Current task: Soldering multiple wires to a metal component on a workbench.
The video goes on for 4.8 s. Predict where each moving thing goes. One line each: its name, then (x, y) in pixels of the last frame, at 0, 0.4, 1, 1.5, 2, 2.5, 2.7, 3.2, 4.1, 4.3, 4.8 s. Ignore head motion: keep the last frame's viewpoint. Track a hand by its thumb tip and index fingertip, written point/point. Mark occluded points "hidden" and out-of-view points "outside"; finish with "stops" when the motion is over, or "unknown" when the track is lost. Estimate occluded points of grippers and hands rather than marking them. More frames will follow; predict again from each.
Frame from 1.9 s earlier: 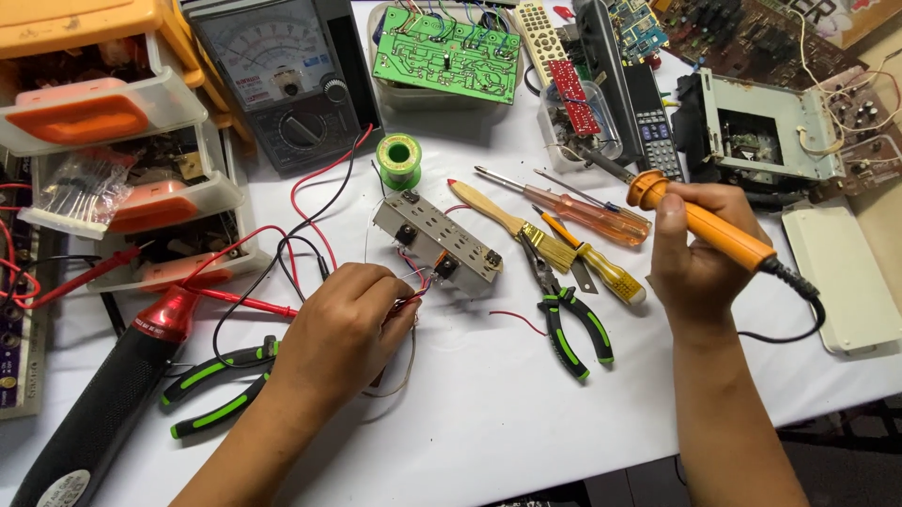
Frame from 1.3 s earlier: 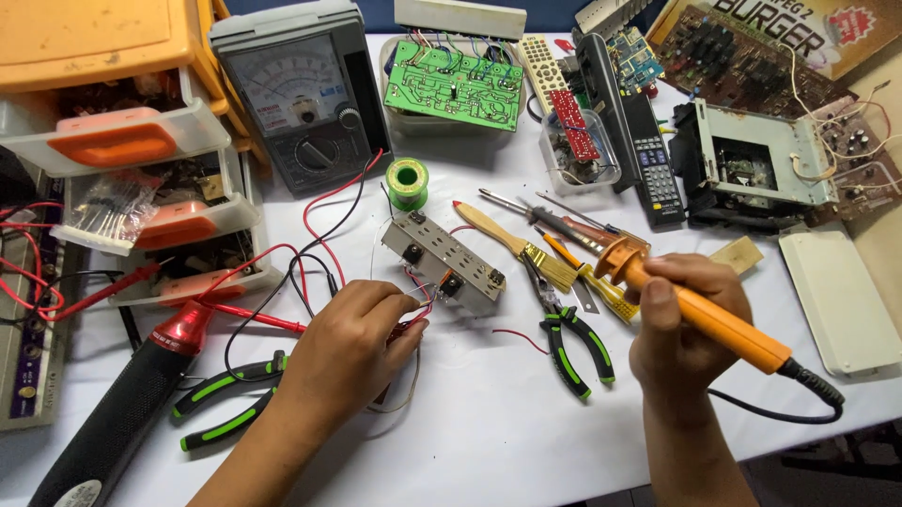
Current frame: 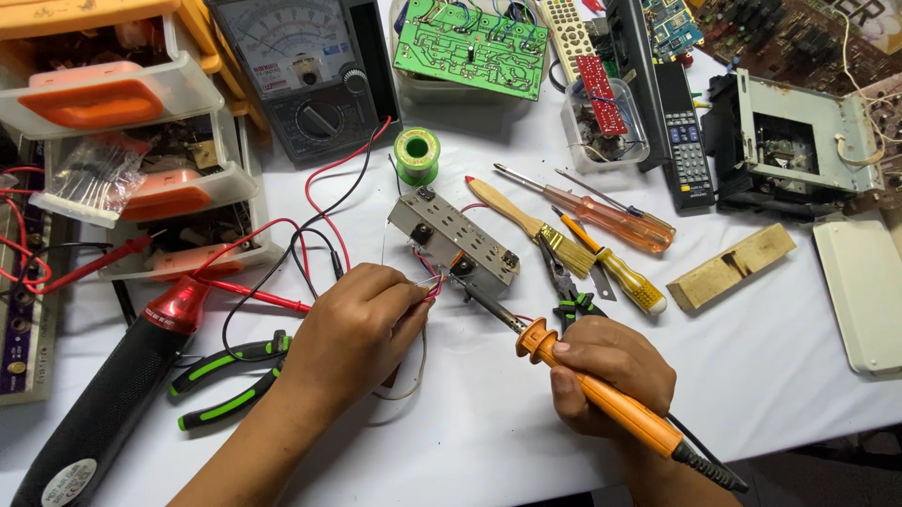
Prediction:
orange soldering iron: (569, 369) (563, 367) (558, 373) (554, 376) (544, 384) stops
right hand: (562, 363)/(560, 351) (555, 360)/(553, 350) (546, 371)/(546, 357) (542, 376)/(540, 358) (532, 390)/(530, 373) stops

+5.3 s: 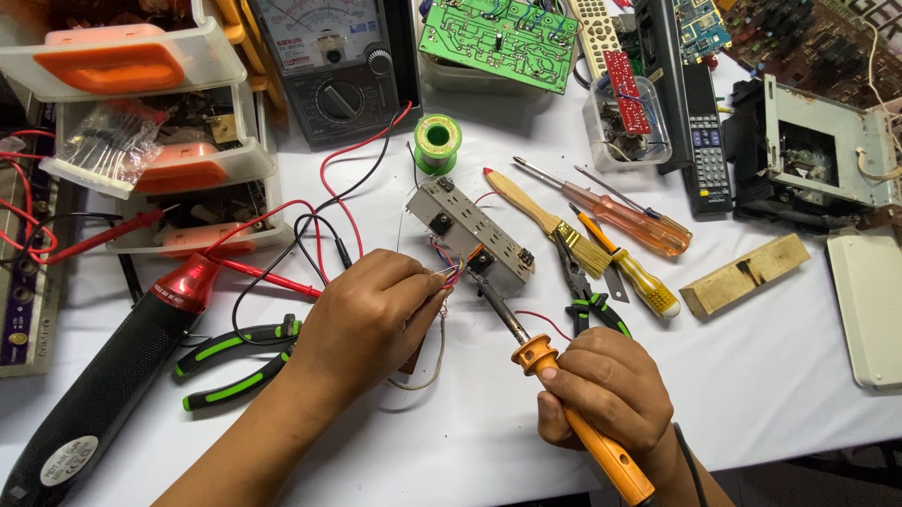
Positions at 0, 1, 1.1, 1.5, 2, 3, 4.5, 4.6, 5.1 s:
orange soldering iron: (558, 384) (558, 386) (558, 386) (558, 386) (559, 387) (712, 361) (845, 340) (826, 331) (794, 322)
small brown circuit board with colored wires: (409, 362) (408, 363) (408, 363) (408, 363) (409, 363) (403, 355) (390, 336) stops
left hand: (444, 290)/(433, 289) (444, 289)/(433, 289) (444, 289)/(434, 289) (444, 289)/(433, 289) (444, 287)/(431, 290) (438, 294)/(431, 287) (435, 287)/(443, 260) stops
right hand: (545, 391)/(547, 374) (545, 393)/(548, 375) (545, 392)/(548, 374) (544, 393)/(547, 376) (545, 393)/(549, 374) (738, 366)/(732, 355) (899, 358)/(869, 338) (873, 348)/(843, 334) (874, 356)/(788, 326)

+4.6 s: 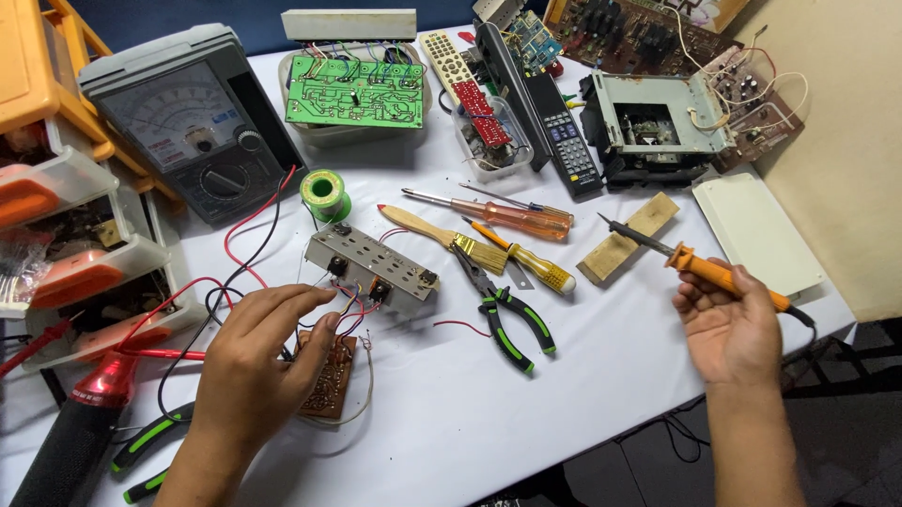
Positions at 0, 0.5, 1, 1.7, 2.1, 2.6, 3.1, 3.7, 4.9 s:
orange soldering iron: (700, 268) (679, 267) (679, 272) (673, 272) (671, 291) (669, 279) (669, 281) (648, 269) (611, 255)
left hand: (330, 320)/(330, 294) (327, 316)/(331, 297) (324, 314)/(327, 301) (321, 311)/(324, 301) (310, 309)/(316, 283) (280, 309)/(280, 257) (263, 333)/(268, 326) (538, 472)/(569, 397) (659, 362)/(668, 258)
right hand: (736, 271)/(713, 266) (743, 278)/(677, 271) (742, 287)/(665, 291) (738, 286)/(685, 318) (703, 329)/(709, 317) (689, 316)/(699, 299) (680, 313)/(695, 294) (659, 308)/(692, 296) unknown

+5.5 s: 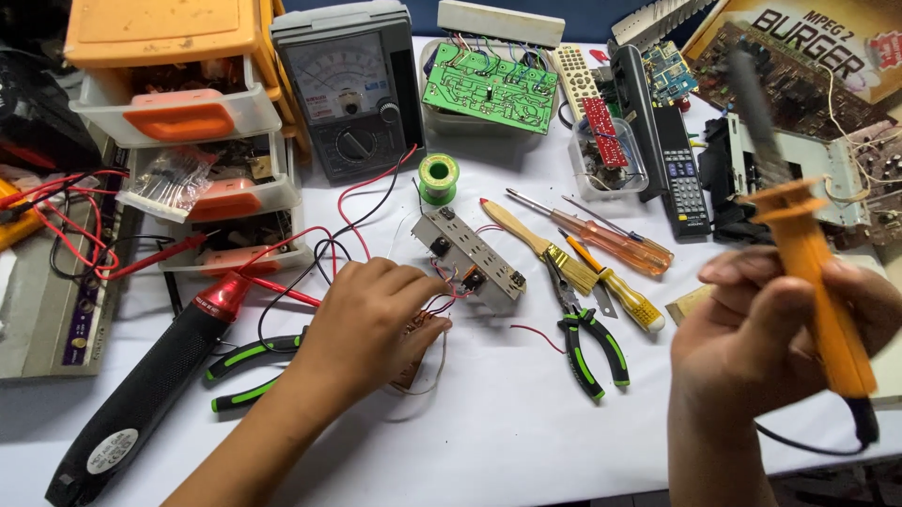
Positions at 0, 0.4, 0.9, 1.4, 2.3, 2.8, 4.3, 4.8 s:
orange soldering iron: (801, 246) (656, 217) (654, 235) (704, 231) (691, 242) (674, 254) (584, 286) (580, 288)
perforated metal heat sink with transistors: (469, 258) (469, 258) (461, 269) (460, 275) (490, 255) (481, 257) stops
small brown circuit board with colored wires: (411, 355) (400, 363) (411, 326) (411, 326) (411, 326) (411, 326) (421, 323) (421, 330)
left hand: (442, 324)/(439, 294) (430, 320)/(427, 318) (404, 282)/(403, 261) (395, 272)/(445, 232) (449, 251)/(454, 218) (437, 256)/(428, 243) (457, 268)/(453, 274) (456, 269)/(449, 264)
right hand: (795, 289)/(836, 279) (661, 244)/(690, 222) (665, 258)/(683, 235) (719, 257)/(741, 238) (735, 266)/(726, 244) (721, 266)/(702, 251) (597, 287)/(601, 281) (588, 291)/(593, 288)

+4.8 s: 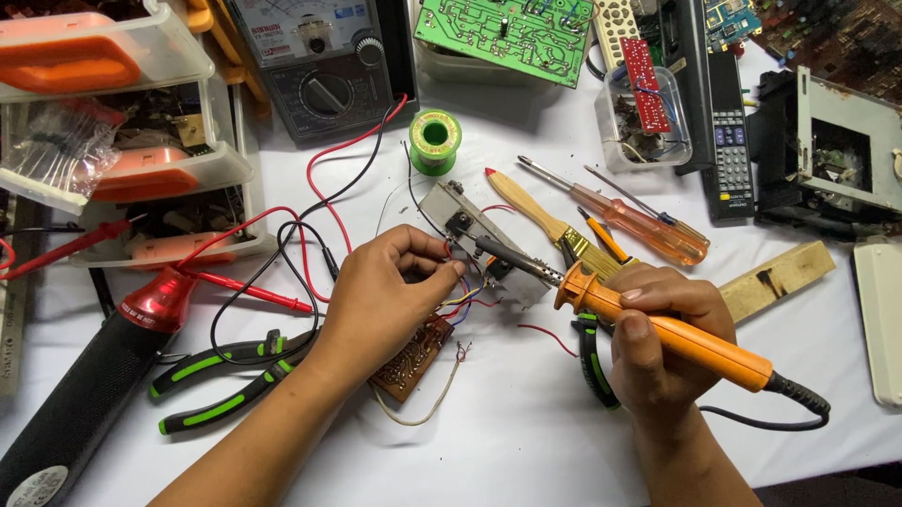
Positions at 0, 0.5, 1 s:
orange soldering iron: (616, 306) (612, 294) (624, 288)
left hand: (456, 269)/(447, 257) (442, 264)/(445, 257) (428, 270)/(426, 202)
right hand: (628, 312)/(633, 306) (633, 293)/(634, 292) (653, 281)/(652, 281)

